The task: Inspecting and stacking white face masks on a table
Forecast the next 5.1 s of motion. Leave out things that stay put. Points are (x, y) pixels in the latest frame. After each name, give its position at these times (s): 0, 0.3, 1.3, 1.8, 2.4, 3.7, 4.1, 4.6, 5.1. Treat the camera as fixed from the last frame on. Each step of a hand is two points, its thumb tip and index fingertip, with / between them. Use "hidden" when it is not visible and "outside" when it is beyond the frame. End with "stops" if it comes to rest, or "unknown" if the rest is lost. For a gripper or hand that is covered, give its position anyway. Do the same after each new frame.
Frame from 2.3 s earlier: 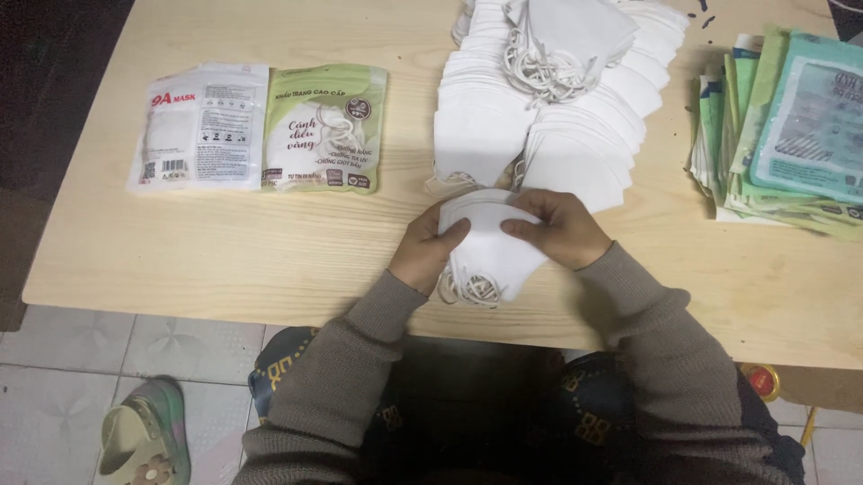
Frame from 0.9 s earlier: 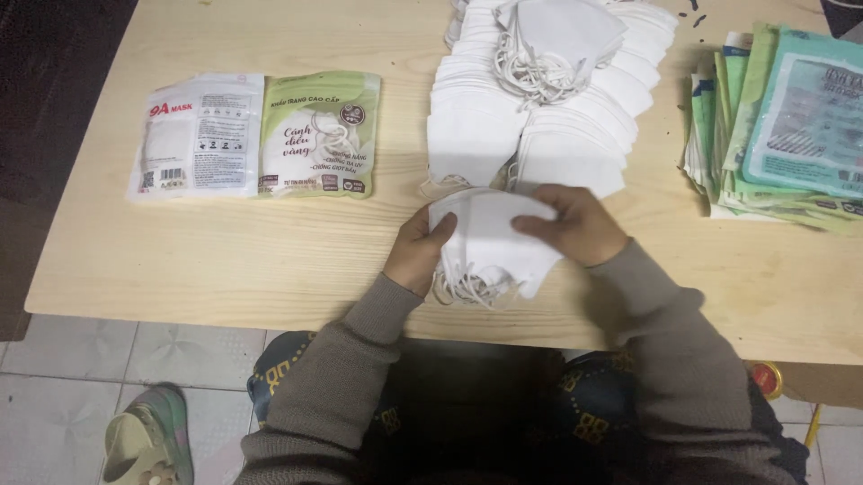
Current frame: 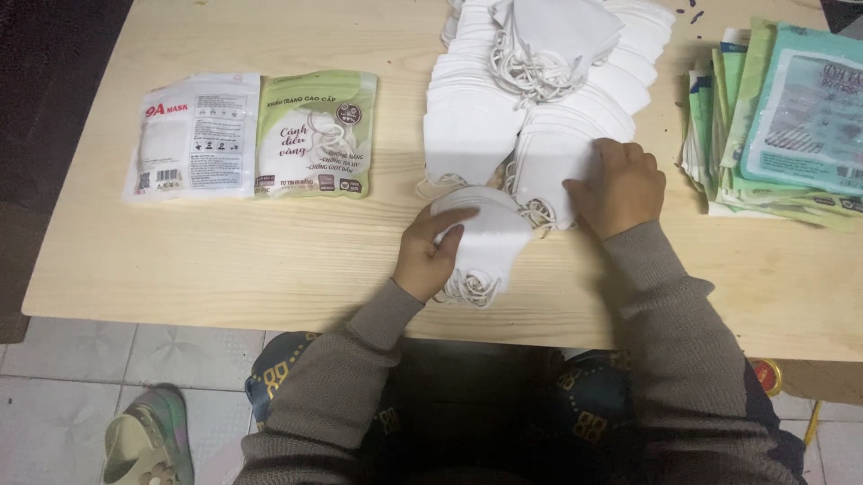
stack of white face masks: (484, 244) (481, 244) (464, 253) (460, 244) (479, 236) (479, 236) (482, 234) (480, 235) (466, 234)
white face mask: (552, 175) (553, 175) (492, 220) (501, 233) hidden hidden hidden hidden hidden
white face mask: hidden hidden hidden (562, 152) (549, 173) (488, 228) hidden hidden hidden
white face mask: hidden hidden hidden hidden hidden (558, 157) (558, 157) (549, 169) (523, 207)
left hand: (459, 225)/(473, 208) (454, 222)/(470, 217) (442, 191)/(465, 200) (441, 193)/(462, 205) (453, 201)/(458, 199) (442, 196)/(456, 187) (441, 199)/(454, 188) stops
right hand: (572, 186)/(600, 148) (590, 167)/(594, 158) (518, 194)/(526, 186) (526, 206)/(529, 193) (571, 179)/(589, 146) (492, 218)/(504, 208) (551, 172)/(566, 158) (588, 170)/(596, 156) (542, 185)/(549, 177)

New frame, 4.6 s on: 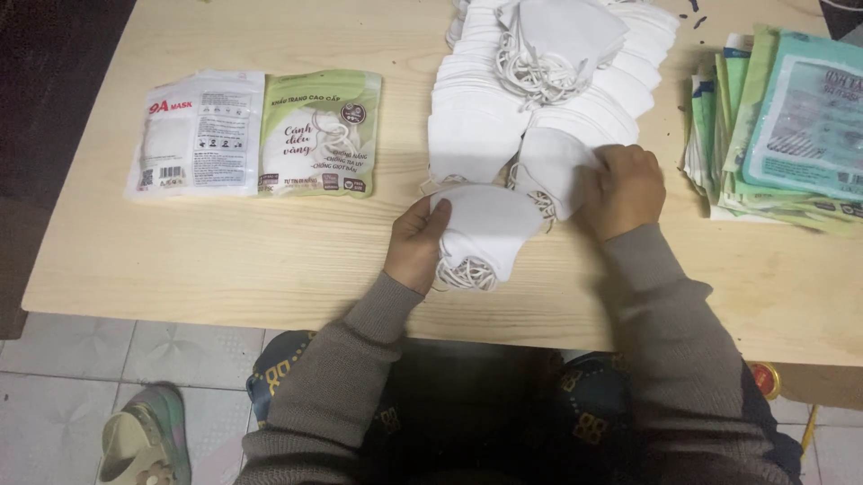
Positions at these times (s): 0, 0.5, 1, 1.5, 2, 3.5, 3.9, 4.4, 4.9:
white face mask: (554, 170) (529, 207) (491, 228) hidden hidden hidden hidden hidden hidden
white face mask: hidden hidden (569, 154) (558, 164) (555, 166) (492, 229) hidden hidden hidden
white face mask: hidden hidden hidden hidden hidden (555, 163) (553, 162) (531, 206) (496, 233)
right hand: (592, 172)/(600, 158) (547, 186)/(554, 178) (514, 204)/(521, 201) (581, 179)/(607, 141) (597, 163)/(602, 155) (578, 180)/(608, 142) (604, 159)/(609, 153) (571, 179)/(571, 173) (519, 210)/(523, 201)

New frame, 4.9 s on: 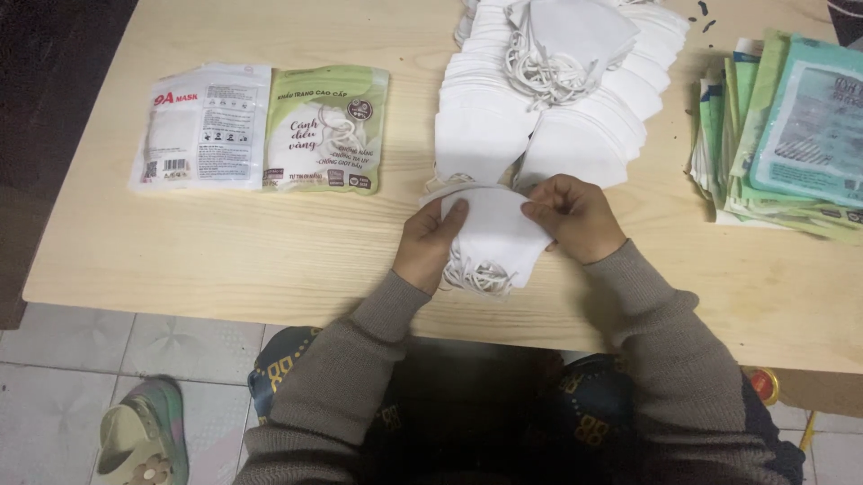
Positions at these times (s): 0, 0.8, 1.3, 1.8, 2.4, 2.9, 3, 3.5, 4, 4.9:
stack of white face masks: (488, 238) (494, 237) (494, 237) (480, 240) (493, 240) (493, 239) (492, 238) (482, 239) (490, 240) (388, 175)
white face mask: (570, 154) (561, 165) (561, 168) (518, 226) hidden hidden hidden hidden hidden hidden
white face mask: hidden hidden hidden (564, 157) (564, 157) (556, 166) (559, 167) (517, 225) (504, 237) hidden
left hand: (464, 197)/(471, 189) (465, 206)/(467, 192) (464, 205)/(467, 193) (461, 199)/(466, 189) (469, 210)/(469, 193) (468, 209)/(467, 195) (467, 210)/(465, 193) (461, 202)/(463, 190) (473, 213)/(471, 190) (351, 166)/(349, 138)
right hand: (525, 210)/(529, 201) (588, 181)/(613, 151) (591, 162)/(603, 157) (532, 220)/(538, 205) (569, 177)/(584, 158) (583, 180)/(600, 170) (589, 167)/(605, 161) (531, 215)/(536, 201) (541, 194)/(541, 194) (486, 229)/(495, 191)

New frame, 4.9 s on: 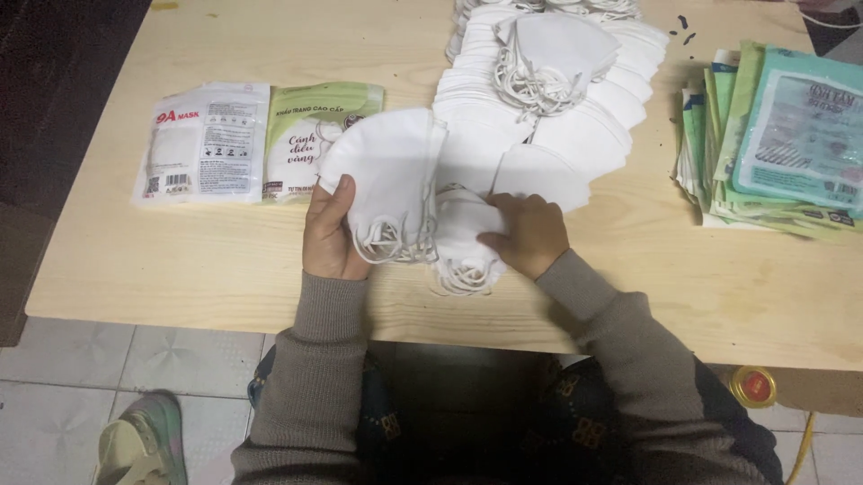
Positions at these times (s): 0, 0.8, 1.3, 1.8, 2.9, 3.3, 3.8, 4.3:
stack of white face masks: (384, 185) (459, 230) (453, 237) (465, 251) (478, 239) (479, 245) (481, 242) (483, 265)
white face mask: (468, 236) (547, 181) (528, 220) hidden hidden hidden hidden hidden
left hand: (349, 176)/(347, 150) (425, 208)/(422, 186) (434, 209)/(436, 194) (447, 224)/(438, 198) (417, 220)/(447, 194) (413, 218)/(442, 191) (409, 211)/(447, 188) (414, 192)/(438, 197)
right hand: (481, 236)/(489, 199) (574, 176)/(585, 158) (546, 198)/(552, 189) (517, 244)/(503, 207) (474, 268)/(495, 229) (479, 260)/(494, 221) (476, 252)/(485, 220) (481, 261)/(484, 239)

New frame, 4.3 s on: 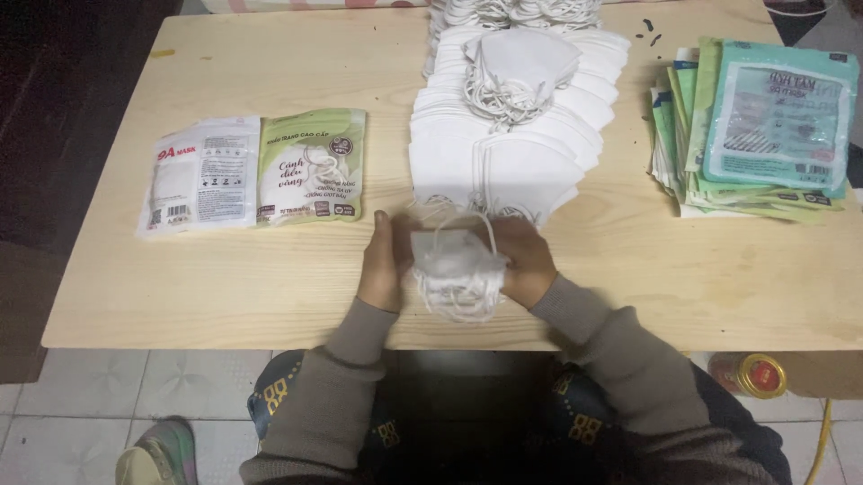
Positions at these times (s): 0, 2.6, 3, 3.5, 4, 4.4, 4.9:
stack of white face masks: (457, 267) (408, 278) (426, 288) (441, 287) (435, 287) stops
left hand: (383, 202)/(412, 207) (381, 215)/(419, 240) (391, 222)/(428, 224) (409, 224)/(434, 223) (402, 227)/(432, 232) (405, 230)/(440, 229) (403, 219)/(436, 211)
right hand: (455, 263)/(457, 242) (542, 367)/(548, 326) (468, 305)/(475, 281) (459, 283)/(454, 259) (458, 278)/(450, 257) (453, 277)/(445, 265) (451, 288)/(443, 267)

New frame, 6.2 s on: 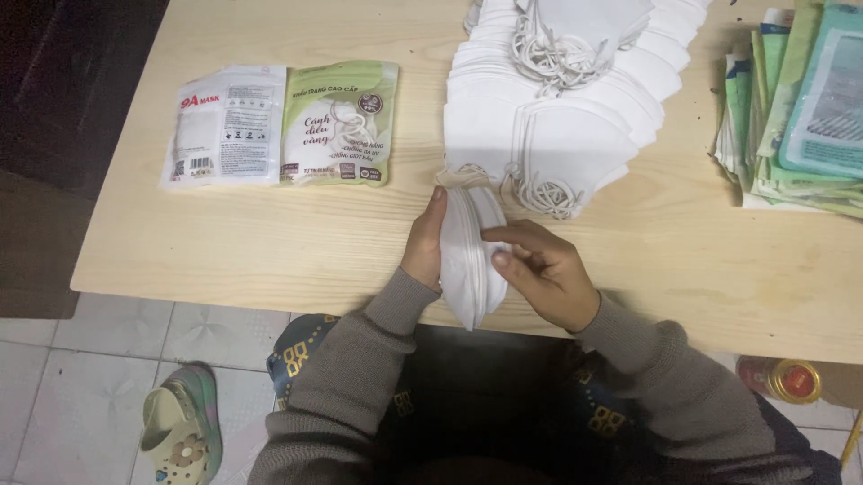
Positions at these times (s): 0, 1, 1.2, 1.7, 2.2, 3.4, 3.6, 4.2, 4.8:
stack of white face masks: (473, 255) (474, 253) (475, 253) (476, 253) (477, 256) (480, 259) (480, 259) (475, 253) (448, 243)
left hand: (440, 186)/(465, 183) (441, 189)/(464, 186) (443, 191)/(463, 189) (442, 186)/(468, 186) (444, 189)/(470, 189) (451, 194)/(474, 202) (450, 194)/(475, 202) (438, 179)/(478, 188) (416, 176)/(454, 177)
right hand: (497, 256)/(484, 233) (500, 251)/(482, 228) (492, 259)/(481, 234) (498, 254)/(487, 227) (493, 261)/(484, 236) (502, 250)/(497, 223) (510, 241)/(502, 213) (526, 211)/(526, 185) (601, 156)/(602, 140)

